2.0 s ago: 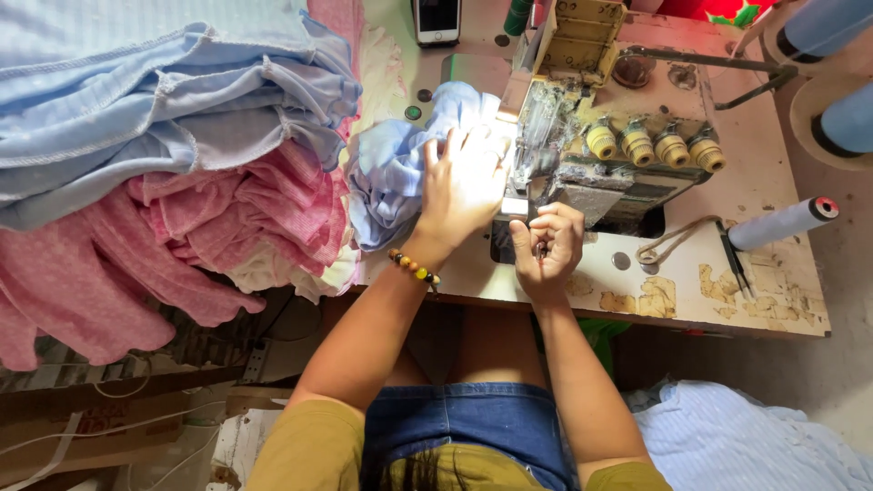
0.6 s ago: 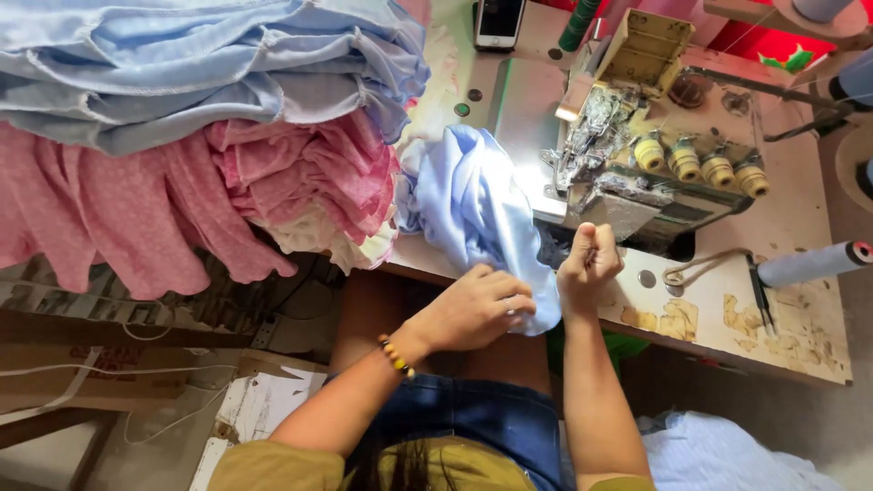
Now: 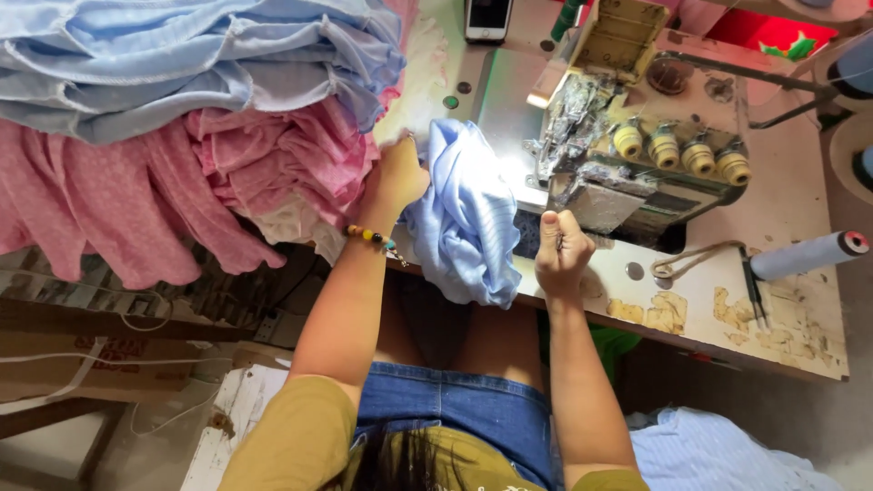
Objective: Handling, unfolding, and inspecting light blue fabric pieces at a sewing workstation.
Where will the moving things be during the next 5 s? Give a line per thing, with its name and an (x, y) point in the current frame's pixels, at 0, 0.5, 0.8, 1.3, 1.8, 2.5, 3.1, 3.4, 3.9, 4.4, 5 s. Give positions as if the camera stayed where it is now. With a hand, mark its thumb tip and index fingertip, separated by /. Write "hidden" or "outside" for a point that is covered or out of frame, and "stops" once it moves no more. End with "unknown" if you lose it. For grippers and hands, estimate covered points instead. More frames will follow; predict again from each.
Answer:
light blue striped garment: (464, 211) (440, 149) (425, 172) (409, 215) (408, 215) (406, 218) (415, 224) (420, 229) (421, 231) (448, 196) (484, 223)
metal thread snips: (558, 241) (566, 246) (523, 201) (449, 227) (447, 227) (447, 228) (492, 222) (489, 234) (532, 244) (541, 243) (568, 205)
left hand: (426, 165)/(410, 140) (424, 8)/(396, 6) (393, 137)/(391, 128) (379, 184)/(393, 156) (382, 212)/(385, 193) (373, 277)/(355, 255) (426, 260)/(399, 224) (388, 222)/(389, 220) (370, 218)/(392, 191) (478, 207)/(437, 131) (503, 161)/(502, 140)
right hand: (550, 213)/(551, 249) (559, 223)/(547, 221) (490, 188)/(481, 171) (440, 219)/(438, 206) (437, 223)/(438, 210) (439, 226)/(438, 211) (453, 209)/(448, 215) (465, 219)/(467, 210) (476, 229)/(483, 228) (488, 229)/(494, 235) (528, 197)/(546, 199)

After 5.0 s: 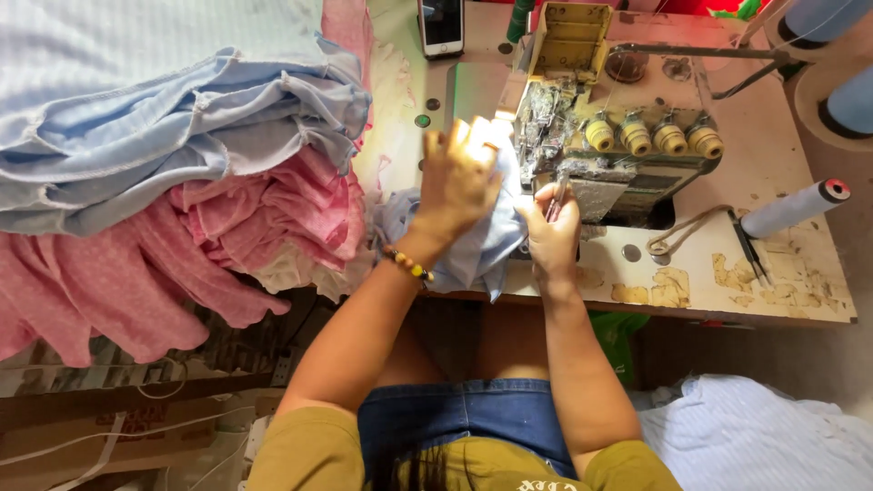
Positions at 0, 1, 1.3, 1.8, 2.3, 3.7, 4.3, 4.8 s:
light blue striped garment: (477, 235) (477, 225) (479, 225) (467, 216) (478, 233) (461, 153) (476, 145) (428, 166)
metal thread snips: (555, 203) (563, 192) (566, 189) (580, 211) (536, 213) (541, 249) (538, 235) (528, 260)
left hand: (485, 172)/(481, 152) (507, 149)/(508, 132) (481, 150)/(496, 106) (464, 178)/(450, 171) (495, 208)/(489, 186) (487, 190)/(502, 178) (498, 203)/(494, 163) (516, 210)/(502, 206)
right hand: (515, 202)/(533, 201) (535, 192)/(549, 185) (540, 189)/(545, 187) (545, 201)/(553, 194) (501, 200)/(519, 200) (526, 226)/(536, 224) (527, 208)/(531, 206) (510, 232)/(508, 227)

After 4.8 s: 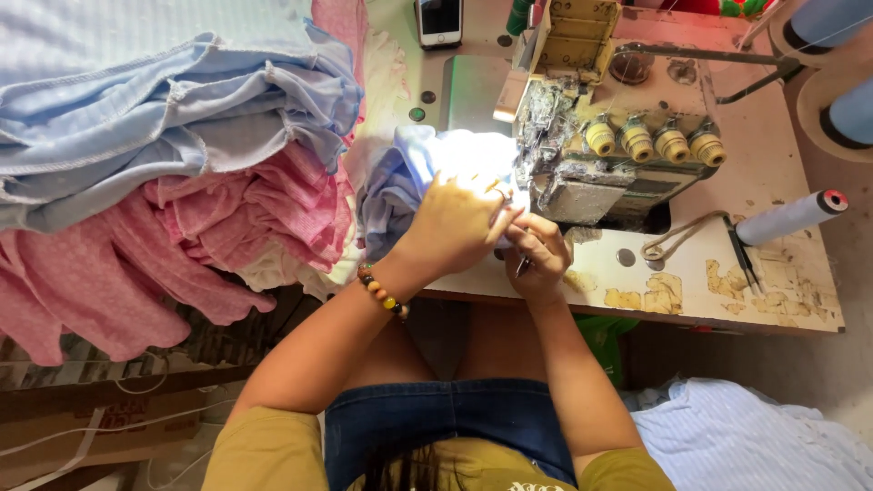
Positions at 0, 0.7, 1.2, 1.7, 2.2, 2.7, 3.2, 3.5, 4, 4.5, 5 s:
light blue striped garment: (423, 164) (416, 157) (437, 167) (432, 174) (458, 192) (465, 177) (459, 181) (458, 185) (453, 185) (456, 170) (449, 183)
metal thread snips: (524, 265) (523, 251) (524, 237) (530, 240) (515, 271) (523, 259) (516, 244) (517, 241) (520, 245) (523, 238) (530, 232)
left hand: (514, 214)/(500, 208) (504, 175)/(496, 158) (497, 234)/(483, 207) (520, 232)/(510, 227) (430, 218)/(461, 166) (409, 160)/(447, 125) (403, 194)/(428, 160) (425, 224)/(432, 190) (454, 247)/(430, 216) (474, 220)/(474, 218) (503, 236)/(511, 234)
right hand: (506, 235)/(505, 229) (509, 219)/(505, 209) (509, 211)/(517, 197) (514, 220)/(516, 209) (512, 242)/(503, 236) (521, 238)/(514, 230) (515, 216)/(511, 207) (514, 216)/(513, 206) (510, 217)/(511, 211) (504, 216)/(518, 202) (523, 219)/(539, 194)

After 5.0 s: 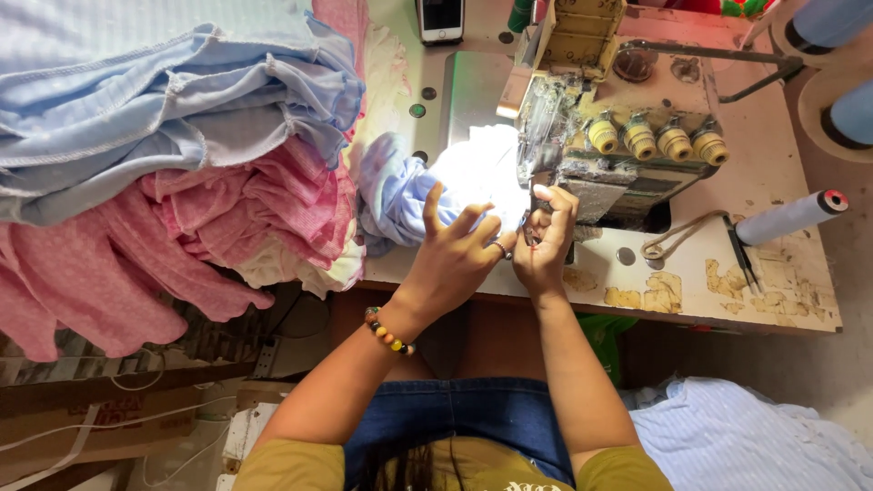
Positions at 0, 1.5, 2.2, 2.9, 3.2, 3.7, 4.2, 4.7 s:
light blue striped garment: (450, 181) (405, 172) (404, 184) (451, 218) (435, 243) (415, 230) (425, 244) (427, 243)
metal thread snips: (531, 232) (539, 200) (513, 159) (544, 248) (509, 265) (497, 269) (501, 270) (509, 271)
left hand: (504, 235)/(512, 234) (491, 163)/(478, 134) (482, 172)/(472, 146) unknown
right hand: (524, 219)/(540, 193) (530, 215)/(537, 225) (528, 190)/(535, 203) (505, 246)/(511, 237) (476, 256)/(485, 251) (450, 269)/(463, 231) (472, 246)/(469, 247) (474, 261)/(486, 260)

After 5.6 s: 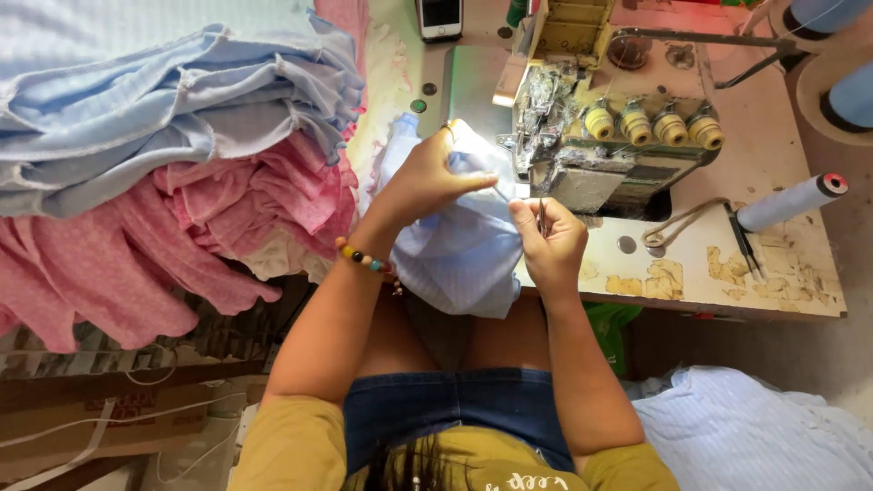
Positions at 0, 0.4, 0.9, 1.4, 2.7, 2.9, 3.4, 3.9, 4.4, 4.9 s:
light blue striped garment: (457, 232) (474, 235) (471, 231) (473, 229) (441, 178) (473, 168) (476, 204) (470, 207) (477, 240) (477, 240)
metal thread snips: (542, 218) (560, 195) (553, 190) (558, 201) (541, 210) (566, 220) (550, 231) (549, 215) (548, 207) (541, 206)
left hand: (498, 184)/(461, 139) (497, 163)/(489, 130) (504, 158)/(507, 138) (505, 159)/(510, 137) (533, 246)/(524, 199) (496, 213)/(500, 193) (480, 200)/(470, 158) (479, 165)/(457, 163) (491, 206)/(484, 200) (489, 201)/(494, 191)
right hand: (515, 203)/(517, 218) (522, 190)/(540, 196) (524, 189)/(535, 186) (527, 192)/(533, 179) (530, 207)/(528, 193) (533, 207)/(538, 206) (518, 213)/(532, 210) (524, 192)/(532, 190) (518, 184)/(531, 189) (517, 187)/(525, 190)

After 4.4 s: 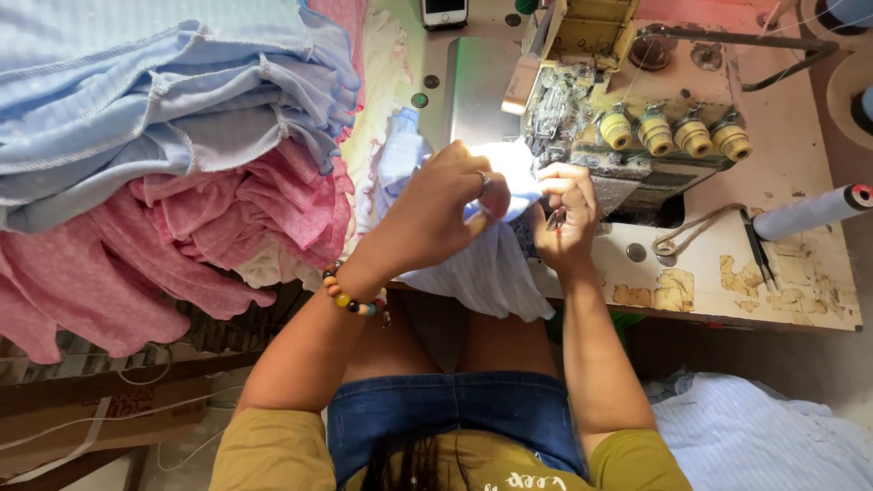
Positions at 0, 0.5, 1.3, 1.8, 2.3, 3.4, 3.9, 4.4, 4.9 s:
light blue striped garment: (480, 252) (480, 253) (491, 218) (472, 170) (446, 136) (430, 148) (436, 167) (436, 173) (434, 182)
metal thread snips: (557, 217) (549, 215) (541, 231) (530, 261) (538, 243) (525, 238) (533, 233) stops
left hand: (496, 219)/(489, 214) (494, 217)/(500, 208) (506, 242)/(516, 182) (461, 172)/(497, 116) (502, 200)/(498, 172) (499, 191)/(481, 174) (500, 218)/(494, 198) (499, 234)/(497, 215) (503, 254)/(505, 228)
right hand: (525, 191)/(538, 197) (524, 194)/(532, 197) (520, 199)/(525, 199) (525, 224)/(524, 227) (529, 209)/(531, 210) (510, 208)/(518, 201) stops

